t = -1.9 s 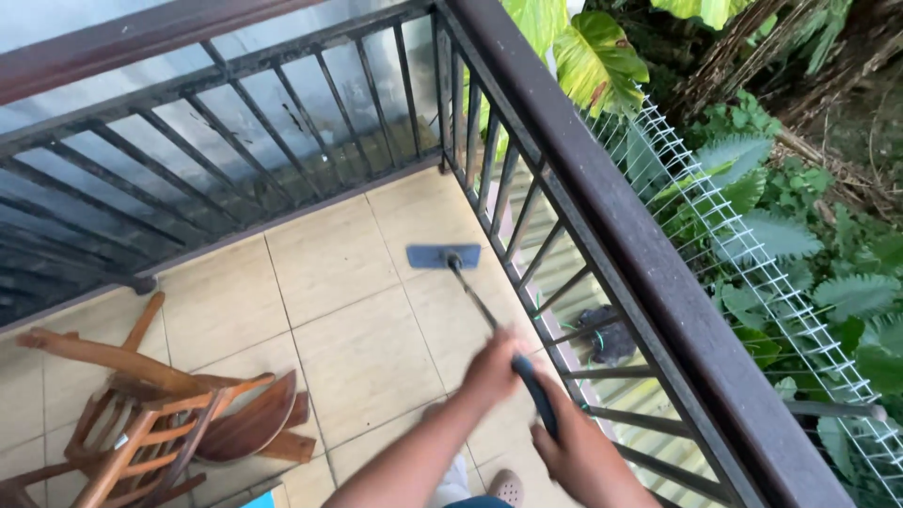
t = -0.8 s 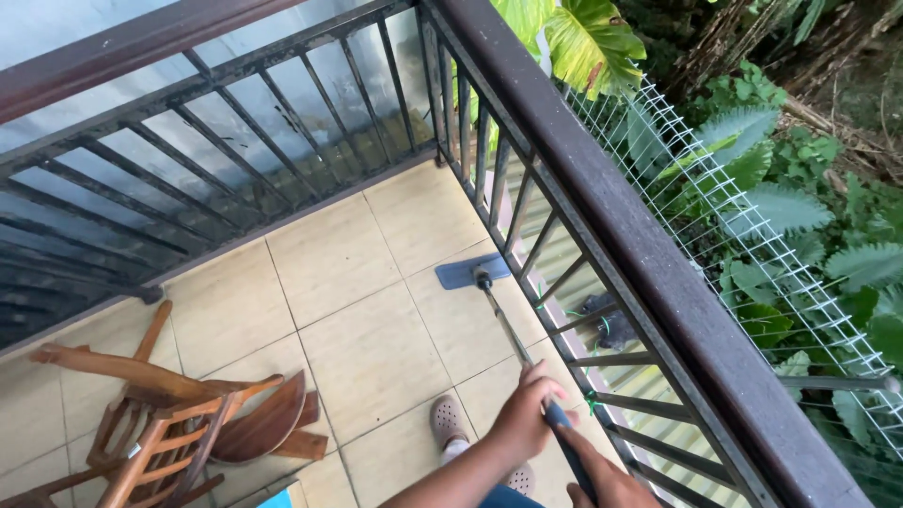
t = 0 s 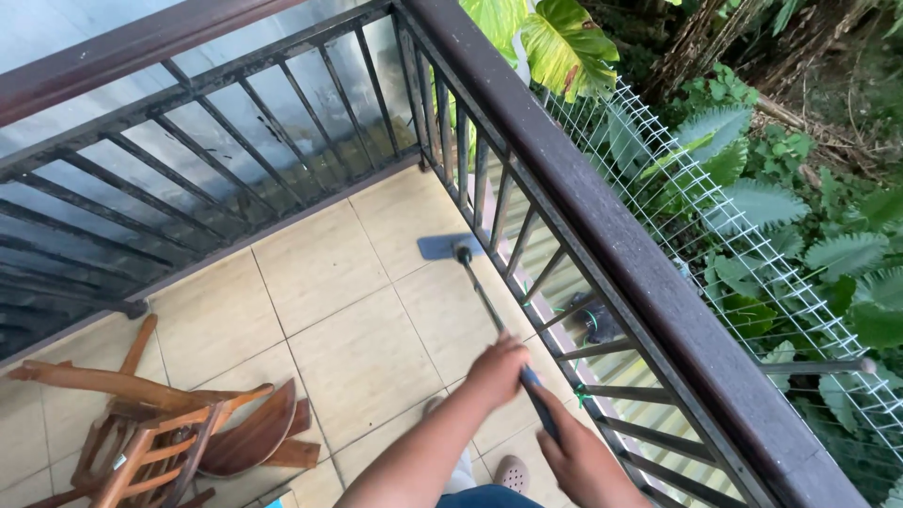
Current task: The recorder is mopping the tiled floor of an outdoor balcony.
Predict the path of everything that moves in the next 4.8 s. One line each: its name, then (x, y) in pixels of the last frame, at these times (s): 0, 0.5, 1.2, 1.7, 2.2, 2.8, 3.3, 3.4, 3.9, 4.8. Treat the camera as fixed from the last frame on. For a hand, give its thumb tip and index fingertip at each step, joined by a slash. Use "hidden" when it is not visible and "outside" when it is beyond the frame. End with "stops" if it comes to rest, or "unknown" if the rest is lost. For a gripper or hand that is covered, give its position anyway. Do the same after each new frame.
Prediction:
flat mop with blue head: (490, 309) (484, 302) (472, 376) (423, 350) (443, 423) (362, 430) (339, 401) (328, 390) (346, 474) (365, 463)
left hand: (527, 371)/(525, 365) (518, 374)/(525, 365) (522, 434)/(529, 434) (472, 386)/(466, 376) (530, 480)/(512, 477) (438, 469)/(430, 467) (396, 450)/(402, 448) (381, 435)/(386, 431) outside outside
right hand: (541, 437)/(532, 386) (531, 441)/(531, 392) outside/(565, 454) (482, 457)/(471, 408) outside/(543, 504) outside/(423, 506) outside/(385, 483) outside/(368, 468) outside outside

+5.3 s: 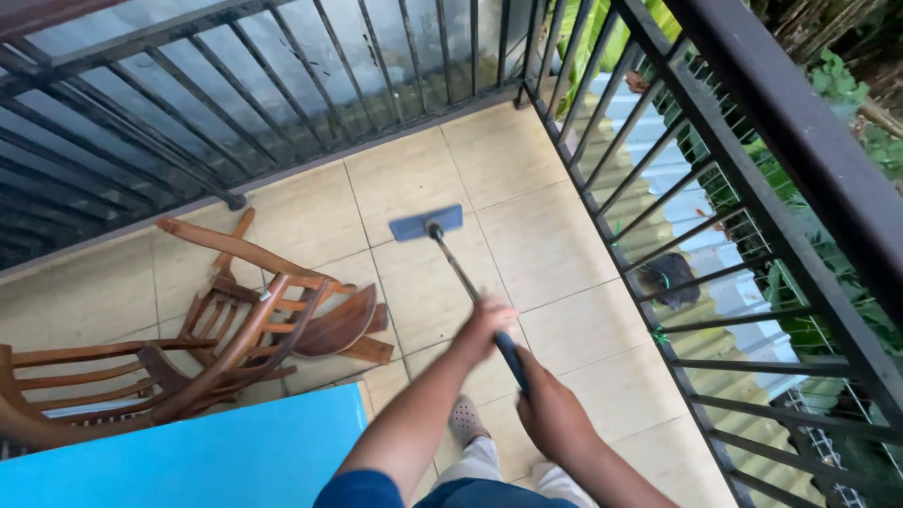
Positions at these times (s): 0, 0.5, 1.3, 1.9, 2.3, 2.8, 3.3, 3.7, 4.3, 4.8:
flat mop with blue head: (461, 275) (526, 317) (520, 275) (565, 281) (537, 224) (578, 266) (568, 202) (571, 242) (581, 233) (607, 298)
left hand: (514, 327)/(515, 323) (588, 382)/(592, 364) (547, 322)/(546, 315) (619, 345)/(628, 334) (573, 279)/(571, 263) (620, 338)/(631, 325) (584, 273)/(592, 263) (608, 321)/(598, 312) (585, 298)/(591, 278) (663, 376)/(642, 370)
right hand: (523, 399)/(518, 347) (633, 478)/(620, 407) (582, 386)/(566, 334) (644, 424)/(632, 372) (592, 321)/(593, 283) (619, 422)/(623, 369) (586, 304)/(600, 270) (601, 375)/(611, 328) (581, 341)/(594, 305) (671, 452)/(674, 397)

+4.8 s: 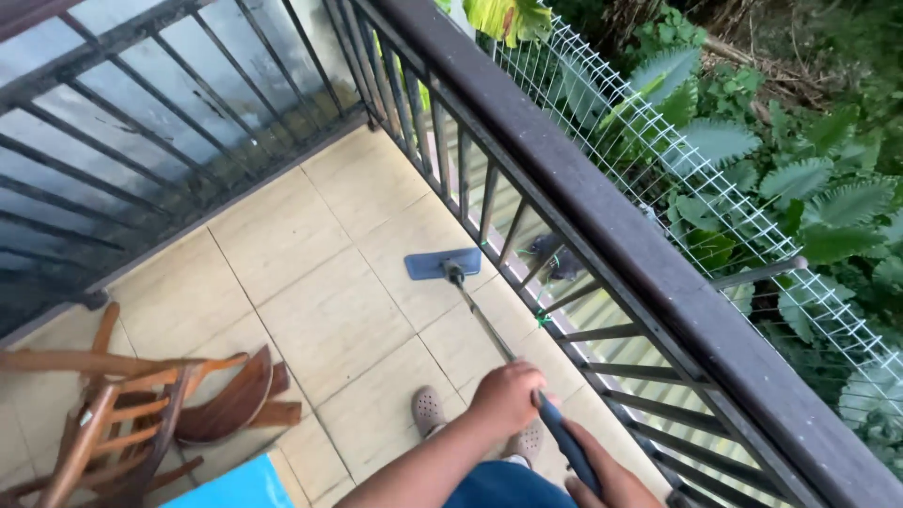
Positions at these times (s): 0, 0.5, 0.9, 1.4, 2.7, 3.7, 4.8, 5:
flat mop with blue head: (487, 325) (472, 281) (509, 337) (478, 281) (377, 427) (361, 442) (385, 447) (441, 473)
left hand: (555, 391)/(536, 389) (517, 340)/(513, 327) (568, 389)/(562, 388) (507, 328)/(518, 320) (444, 464)/(453, 465) (429, 467)/(437, 454) (452, 466)/(459, 449) (528, 496)/(536, 489)
right hand: (568, 477)/(565, 414) (537, 409)/(531, 363) (608, 471)/(587, 411) (545, 402)/(534, 355) outside outside outside outside

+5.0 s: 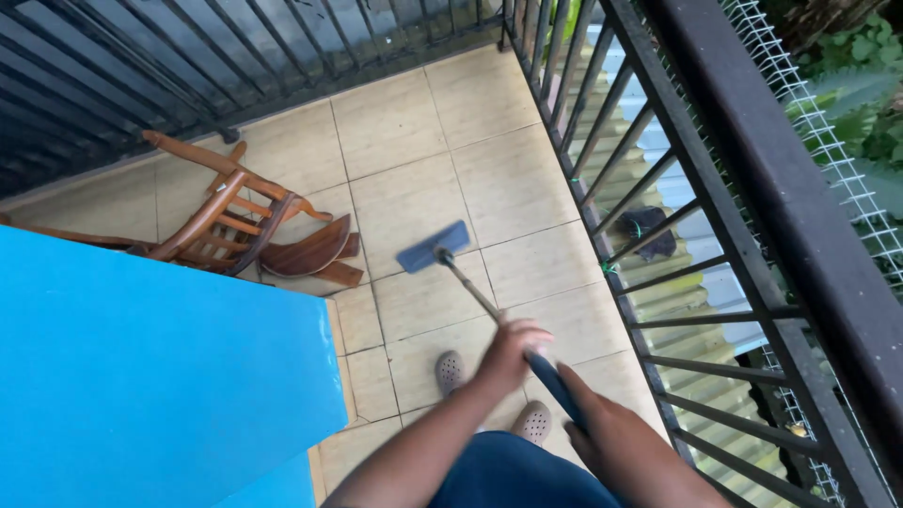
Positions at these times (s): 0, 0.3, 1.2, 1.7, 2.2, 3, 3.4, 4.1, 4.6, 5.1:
flat mop with blue head: (477, 294) (507, 303) (566, 297) (554, 251) (543, 180) (562, 223) (573, 294) (568, 322) (521, 335) (491, 403)
left hand: (543, 346)/(553, 342) (564, 358)/(582, 358) (629, 378)/(635, 370) (594, 323)/(605, 325) (553, 255)/(555, 248) (578, 306)/(582, 293) (614, 386)/(605, 383) (619, 392)/(595, 389) (575, 401)/(566, 393) (567, 470)/(549, 468)
right hand: (568, 430)/(559, 366) (596, 456)/(582, 393) (647, 480)/(640, 415) (600, 404)/(593, 368) (546, 297)/(553, 261) (554, 360)/(570, 316) (603, 480)/(609, 415) (641, 494)/(624, 422) (600, 496)/(587, 438) outside

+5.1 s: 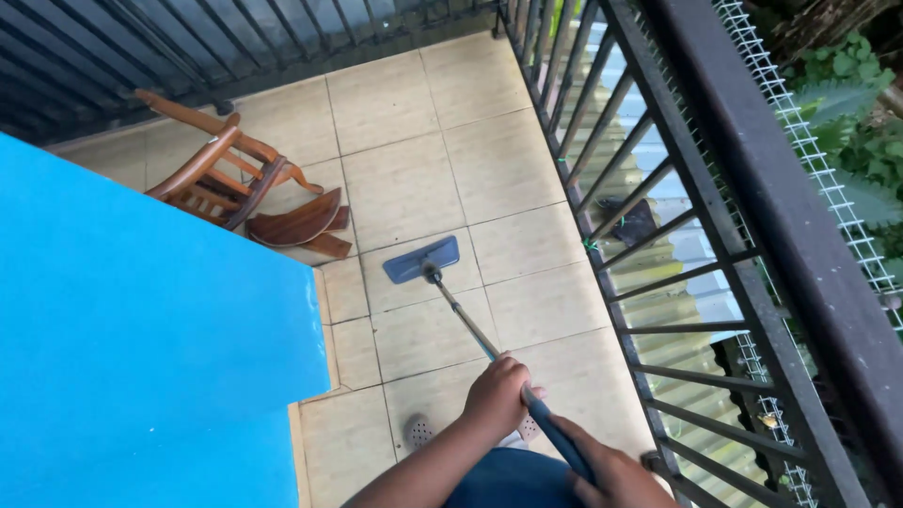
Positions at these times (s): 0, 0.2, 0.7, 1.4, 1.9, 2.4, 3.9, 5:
flat mop with blue head: (470, 323) (445, 309) (402, 334) (391, 352) (386, 379) outside (459, 409) (501, 369)
left hand: (540, 390)/(523, 388) (502, 368)/(503, 369) (480, 399)/(463, 395) (464, 415)/(447, 417) (428, 432)/(437, 428) outside (495, 458)/(517, 458) (525, 420)/(546, 402)
right hand: (574, 481)/(548, 411) (527, 447)/(517, 394) (478, 491)/(463, 418) outside/(454, 446) outside/(431, 487) outside outside outside/(550, 489)

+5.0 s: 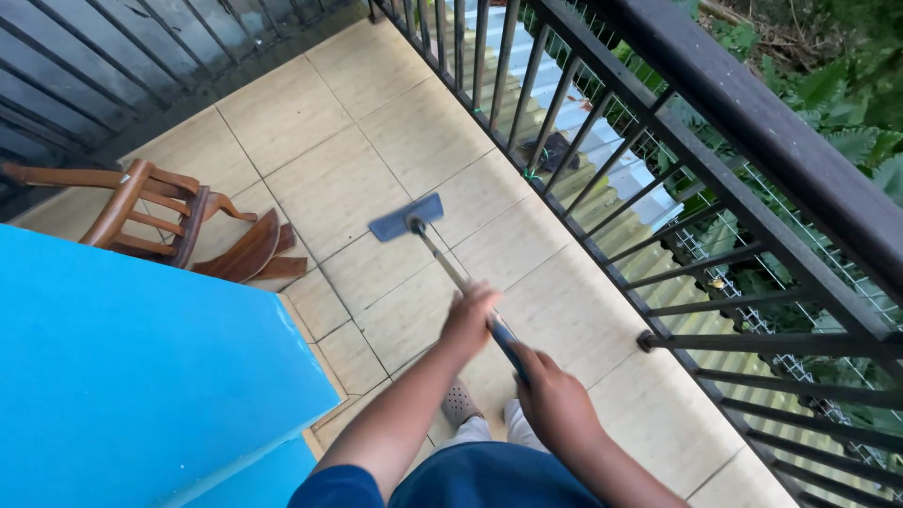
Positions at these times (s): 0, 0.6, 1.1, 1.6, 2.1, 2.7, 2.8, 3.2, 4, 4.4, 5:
flat mop with blue head: (447, 265) (480, 294) (447, 210) (516, 263) (508, 193) (575, 249) (563, 239) (542, 220) (514, 260) (537, 345) (464, 329)
left hand: (485, 313)/(499, 291) (525, 362)/(551, 344) (462, 270)/(475, 247) (559, 332)/(577, 317) (529, 263)/(534, 227) (621, 322)/(630, 314) (601, 320)/(606, 311) (593, 293)/(573, 287) (559, 322)/(551, 296) (594, 397)/(590, 399) (515, 361)/(511, 358)
right hand: (522, 380)/(510, 341) (560, 446)/(555, 391) (479, 328)/(479, 284) (589, 423)/(585, 366) (563, 300)/(552, 259) (662, 418)/(651, 365) (641, 401)/(634, 352) (606, 356)/(602, 313) (584, 392)/(574, 349) outside/(636, 443) (544, 461)/(536, 407)

